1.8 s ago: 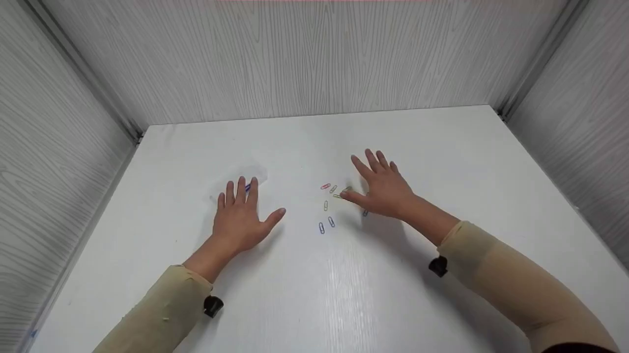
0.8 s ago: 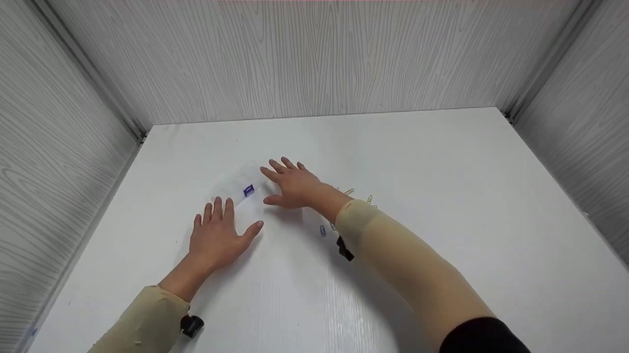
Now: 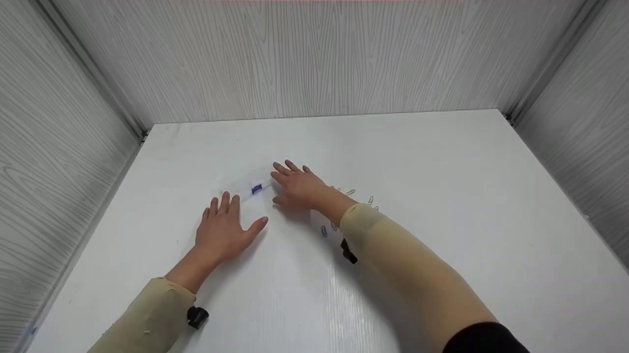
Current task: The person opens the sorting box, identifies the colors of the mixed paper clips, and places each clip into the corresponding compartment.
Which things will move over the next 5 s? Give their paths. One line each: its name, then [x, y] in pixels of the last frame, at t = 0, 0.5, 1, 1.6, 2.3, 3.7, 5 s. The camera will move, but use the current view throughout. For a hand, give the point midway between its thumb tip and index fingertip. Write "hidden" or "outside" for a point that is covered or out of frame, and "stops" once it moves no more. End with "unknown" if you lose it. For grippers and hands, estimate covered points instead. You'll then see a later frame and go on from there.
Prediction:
clear plastic sorting box with blue latch: [250, 180] [260, 178] [295, 173] [327, 170] hidden [340, 168] [343, 169]
right hand: [269, 182] [282, 179] [317, 174] [350, 174] unknown

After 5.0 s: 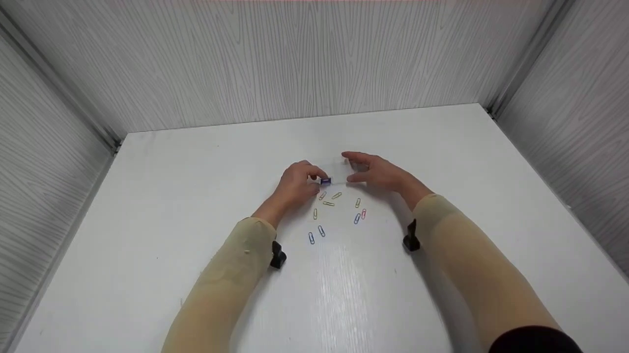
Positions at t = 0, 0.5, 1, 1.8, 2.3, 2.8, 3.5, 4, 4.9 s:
left hand: [318, 178] [317, 179] [316, 181] [304, 166] [300, 163] [295, 154] [294, 151] [297, 159] [294, 166]

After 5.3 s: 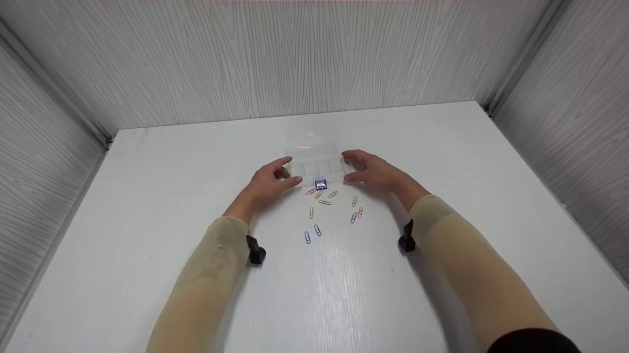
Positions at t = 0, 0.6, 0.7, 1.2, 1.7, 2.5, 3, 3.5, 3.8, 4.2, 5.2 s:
right hand: [339, 161] [340, 158] [342, 157] [352, 164] [356, 196] [354, 206] stops

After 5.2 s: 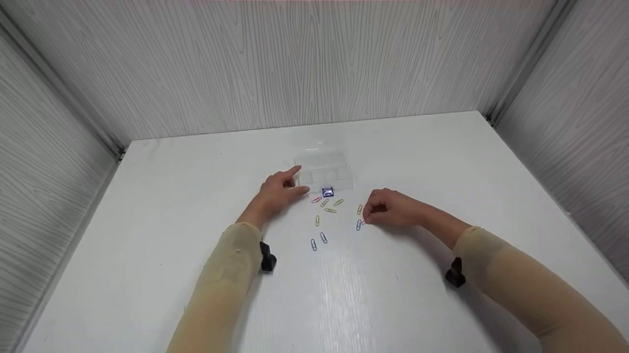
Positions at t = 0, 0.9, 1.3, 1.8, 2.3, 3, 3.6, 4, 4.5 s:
red paper clip: [365, 223] [365, 221] [362, 213] [354, 174] [342, 165] [342, 175] stops
right hand: [363, 216] [364, 215] [361, 205] [353, 169] [341, 161] [346, 164] [351, 177] [355, 190] [355, 198]

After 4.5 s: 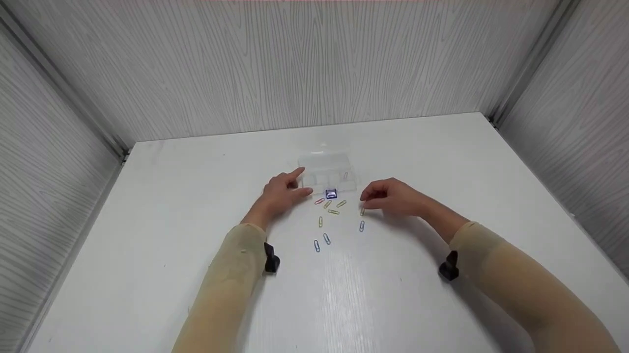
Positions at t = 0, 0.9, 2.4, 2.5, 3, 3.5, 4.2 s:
red paper clip: [319, 201] [319, 201] hidden hidden [328, 191] [346, 170] [347, 173]
right hand: [358, 199] [319, 195] [312, 209] [313, 208] [327, 186] [344, 163] [343, 158]

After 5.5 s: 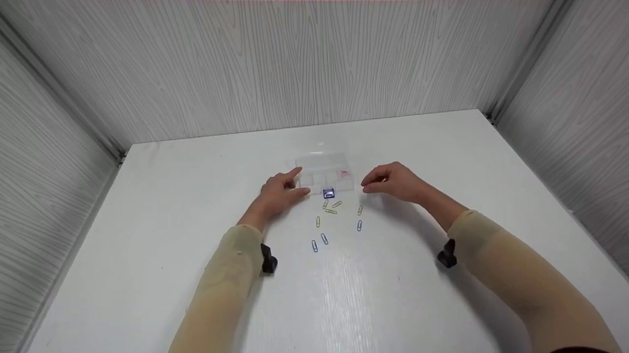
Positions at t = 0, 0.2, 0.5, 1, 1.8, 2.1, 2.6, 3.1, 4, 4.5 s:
right hand: [359, 184] [359, 193] [358, 199] stops

